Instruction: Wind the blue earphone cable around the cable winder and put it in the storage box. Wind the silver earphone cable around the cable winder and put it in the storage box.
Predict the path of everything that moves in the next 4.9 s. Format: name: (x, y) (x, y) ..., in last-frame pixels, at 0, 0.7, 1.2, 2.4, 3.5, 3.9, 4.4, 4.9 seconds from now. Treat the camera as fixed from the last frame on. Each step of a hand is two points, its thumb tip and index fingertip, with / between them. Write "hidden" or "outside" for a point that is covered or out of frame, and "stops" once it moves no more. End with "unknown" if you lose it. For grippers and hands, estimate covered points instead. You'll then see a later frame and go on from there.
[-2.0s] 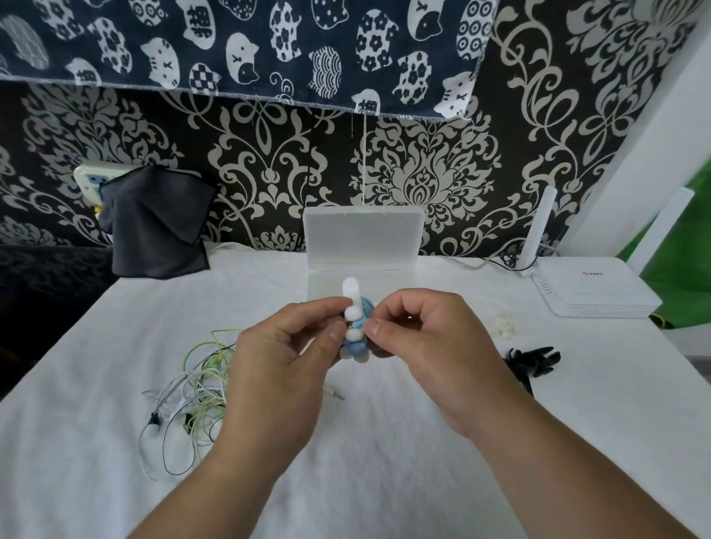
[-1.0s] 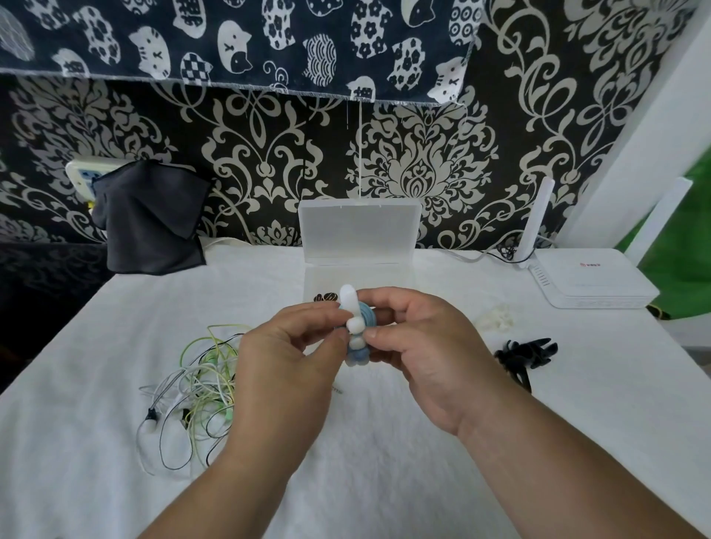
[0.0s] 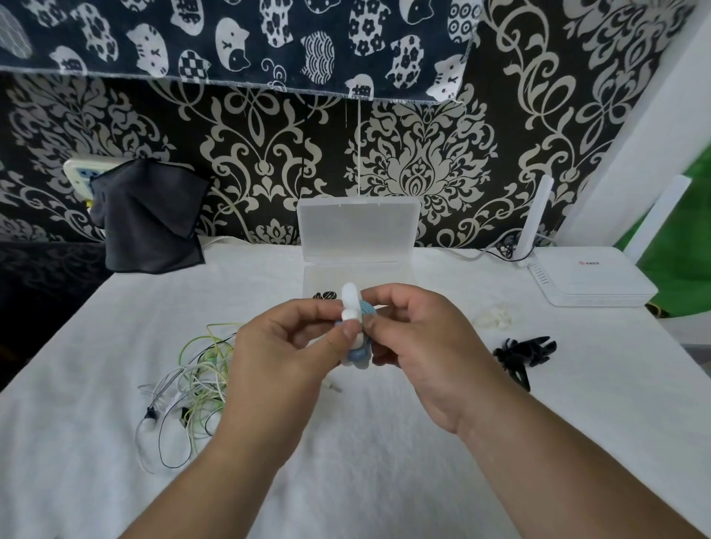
blue earphones on white cable winder: (355, 327) (349, 327) (348, 344) (337, 308) stops
silver and black striped earphones: (174, 411) (174, 411) (174, 411) (244, 414) (288, 298) (332, 382) (286, 390) (325, 326)
tangle of green and white earphones: (202, 385) (202, 385) (202, 385) (232, 418) (238, 418) (245, 404) (242, 405) (256, 373)
left hand: (365, 329)/(352, 313) (332, 331)/(332, 314) (330, 329)/(331, 328) (271, 391)/(261, 361) (286, 362)/(288, 354) (258, 332)/(261, 349) (272, 370)/(281, 355) (156, 288)/(163, 295)
right hand: (360, 318)/(350, 302) (356, 333)/(347, 302) (335, 340)/(334, 342) (318, 395)/(303, 382) (398, 223)/(394, 233) (423, 290)/(431, 308) (303, 381)/(312, 354) (344, 323)/(362, 347)

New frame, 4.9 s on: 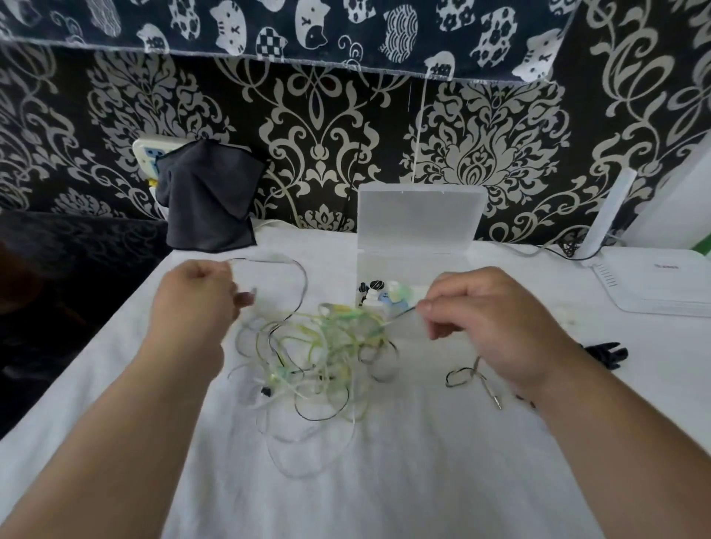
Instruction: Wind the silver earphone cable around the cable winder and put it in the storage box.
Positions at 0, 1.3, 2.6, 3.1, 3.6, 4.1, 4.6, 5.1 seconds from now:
silver and black striped earphones: (405, 313) (447, 399) (461, 336) (478, 313) (515, 306) (498, 363) (490, 423) (513, 353)
tangle of green and white earphones: (320, 356) (325, 394) (368, 397) (363, 385) (344, 350) (331, 338) (343, 342) (327, 335)
left hand: (225, 265)/(233, 272) (372, 336)/(379, 333) (422, 355)/(405, 333) (382, 331)/(383, 325) (349, 344)/(315, 332) (313, 305)/(281, 309) (348, 332)/(312, 323) (290, 357)/(302, 333)
right hand: (417, 312)/(435, 338) (498, 349)/(505, 340) (431, 298)/(427, 323) (462, 251)/(476, 289) (590, 191)/(601, 229) (512, 355)/(534, 360) (382, 313)/(394, 343) (573, 188)/(591, 219)

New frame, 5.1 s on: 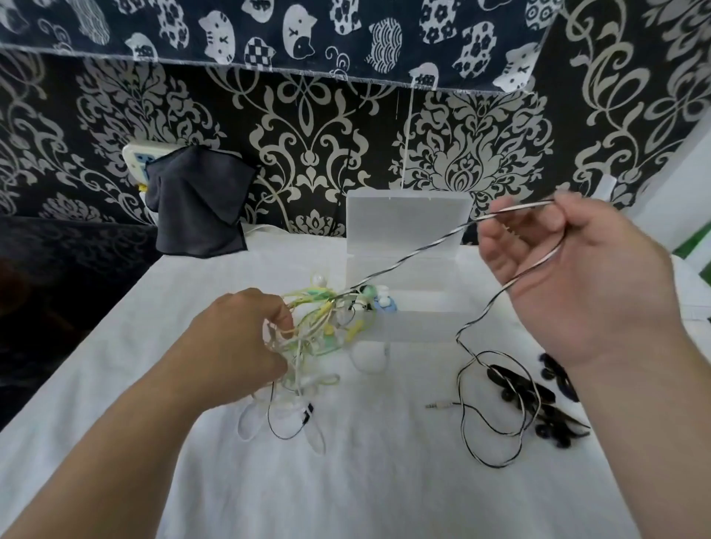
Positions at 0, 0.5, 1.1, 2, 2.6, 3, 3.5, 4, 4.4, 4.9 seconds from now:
silver and black striped earphones: (483, 356) (470, 362) (480, 413) (474, 408) (467, 406) (468, 401) (469, 402) (494, 378) (492, 382) (496, 410)
tangle of green and white earphones: (313, 339) (333, 378) (331, 391) (317, 370) (318, 385) (319, 385) (312, 376) (319, 346) (342, 397) (350, 392)
left hand: (278, 361)/(290, 338) (359, 336)/(369, 329) (359, 332)/(354, 330) (280, 269)/(285, 286) (342, 313)/(353, 272) (361, 319)/(355, 307) (291, 305)/(306, 310) (199, 282)/(211, 288) (359, 329)/(363, 346) (372, 314)/(383, 322)
right hand: (549, 195)/(565, 226) (516, 192)/(539, 241) (389, 340)/(381, 300) (371, 315)/(388, 331) (407, 269)/(402, 306) (402, 283)/(402, 307) (397, 285)/(399, 301) (624, 166)/(650, 206) (605, 167)/(625, 214) (430, 334)/(419, 300)

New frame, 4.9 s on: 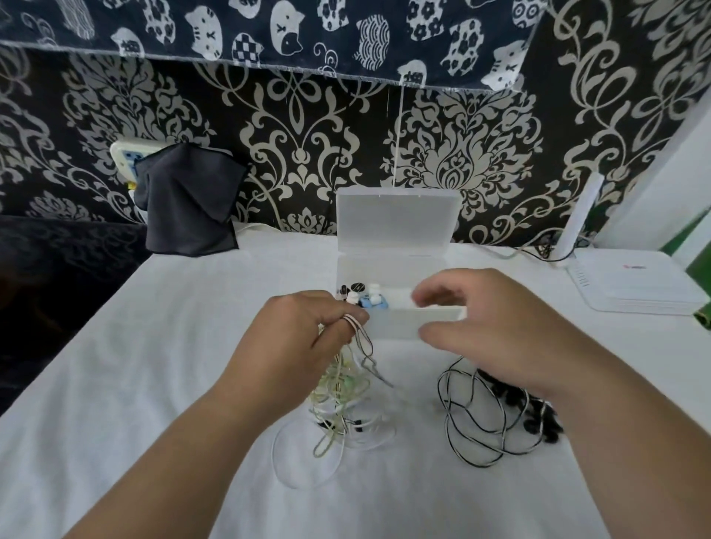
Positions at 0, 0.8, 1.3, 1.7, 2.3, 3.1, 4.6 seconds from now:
silver and black striped earphones: (483, 406) (477, 390) (468, 406) (478, 388) (473, 402) (476, 404) (466, 406)
tangle of green and white earphones: (339, 389) (309, 325) (306, 364) (303, 325) (327, 400) (304, 371) (360, 364)
left hand: (361, 311)/(372, 319) (306, 275)/(309, 282) (314, 283)/(311, 299) (268, 274)/(256, 308) (352, 376)/(362, 338) (327, 309)/(304, 314) (359, 309)/(312, 289)
right hand: (418, 331)/(408, 297) (475, 239)/(482, 266) (386, 303)/(382, 328) (505, 201)/(513, 229) (422, 257)/(419, 275) (447, 394)/(462, 388) (416, 263)/(407, 288)

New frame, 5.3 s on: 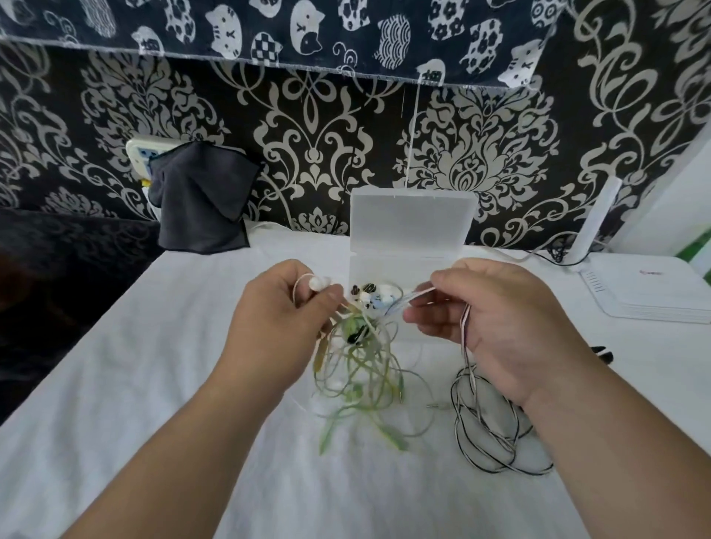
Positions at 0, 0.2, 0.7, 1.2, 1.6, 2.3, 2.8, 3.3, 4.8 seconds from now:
silver and black striped earphones: (485, 409) (485, 409) (482, 405) (488, 407) (515, 420) (531, 417) (525, 415) (516, 413) (510, 429)
tangle of green and white earphones: (361, 367) (361, 350) (338, 416) (341, 432) (349, 439) (331, 416) (294, 387) stops
black cable winder: (601, 356) (601, 356) (601, 356) (601, 356) (601, 356) (601, 356) (601, 356) (584, 360) (571, 345)
left hand: (335, 284)/(313, 307) (282, 288)/(277, 282) (371, 297)/(377, 307) (402, 340)/(401, 344) (443, 352)/(447, 371) (361, 376)/(348, 366) (423, 370)/(431, 313) (489, 418)/(512, 378) (480, 367)/(485, 349)
right hand: (430, 281)/(428, 293) (443, 256)/(447, 266) (450, 241)/(431, 256) (430, 269)/(442, 306) (457, 311)/(477, 344) (618, 309)/(608, 319) (603, 334)/(601, 342) (609, 403)/(613, 403) (555, 361)/(572, 366)

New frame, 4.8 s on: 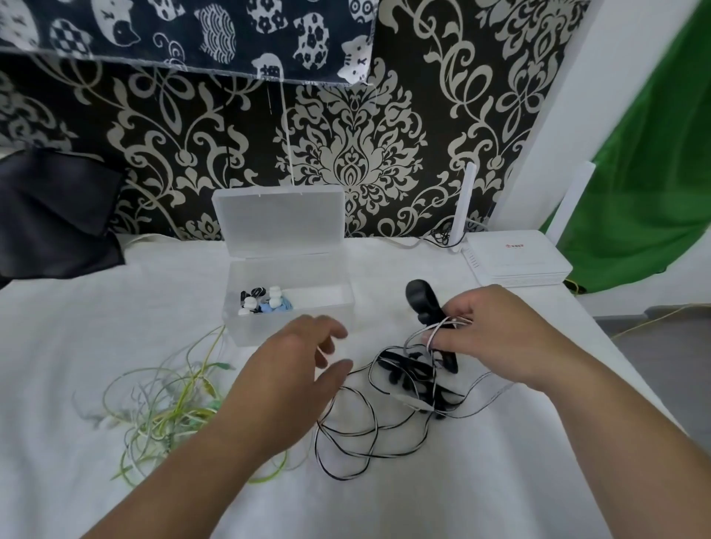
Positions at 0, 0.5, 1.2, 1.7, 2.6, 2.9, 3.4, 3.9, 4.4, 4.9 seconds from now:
silver and black striped earphones: (383, 411) (356, 413) (348, 419) stops
black cable winder: (432, 322) (335, 321) (334, 330) (338, 329) (321, 322) (321, 321) (322, 326) (329, 329) (326, 337) (324, 345)
left hand: (351, 357)/(354, 338) (322, 321)/(333, 312) (322, 327)/(337, 308) (334, 342)/(345, 312) (325, 340)/(327, 303) (320, 329)/(326, 300) (333, 339)/(341, 308) (331, 340)/(334, 312) (347, 361)/(340, 316) (360, 371)/(342, 329)
right hand: (418, 340)/(435, 341) (362, 357)/(348, 313) (337, 309)/(334, 321) (340, 300)/(345, 317) (350, 318)/(335, 315) (329, 310)/(339, 310) (336, 321)/(330, 310) (351, 310)/(344, 299) (356, 308)/(324, 300) (354, 314)/(314, 313)

